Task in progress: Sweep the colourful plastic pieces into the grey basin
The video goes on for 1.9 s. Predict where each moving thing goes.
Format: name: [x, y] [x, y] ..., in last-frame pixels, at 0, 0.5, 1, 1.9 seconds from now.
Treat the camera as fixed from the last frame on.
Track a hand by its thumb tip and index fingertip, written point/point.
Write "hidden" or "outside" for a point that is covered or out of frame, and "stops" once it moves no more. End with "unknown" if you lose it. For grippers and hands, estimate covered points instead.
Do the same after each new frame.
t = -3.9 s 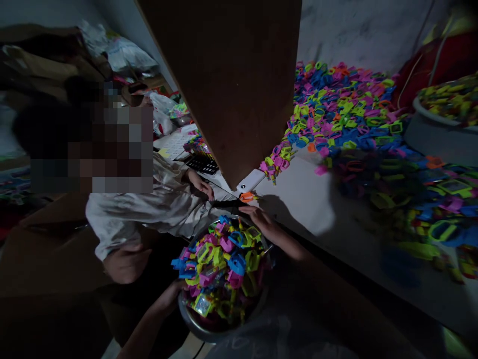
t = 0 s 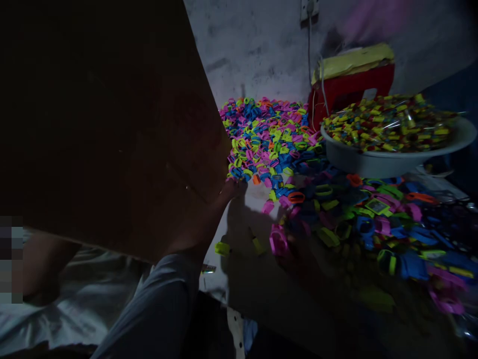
pink plastic piece: [279, 240] [253, 228] [246, 230] [234, 232]
small bunch of pink and yellow plastic pieces: hidden [193, 269] [206, 262] [217, 257]
yellow-green plastic piece: [257, 244] [257, 244] [257, 244] [228, 260]
left hand: [244, 182]/[241, 181] [201, 272]/[198, 255] [215, 262]/[210, 249] [225, 245]/[229, 246]
right hand: [274, 253]/[274, 242] [250, 239]/[251, 232] unknown

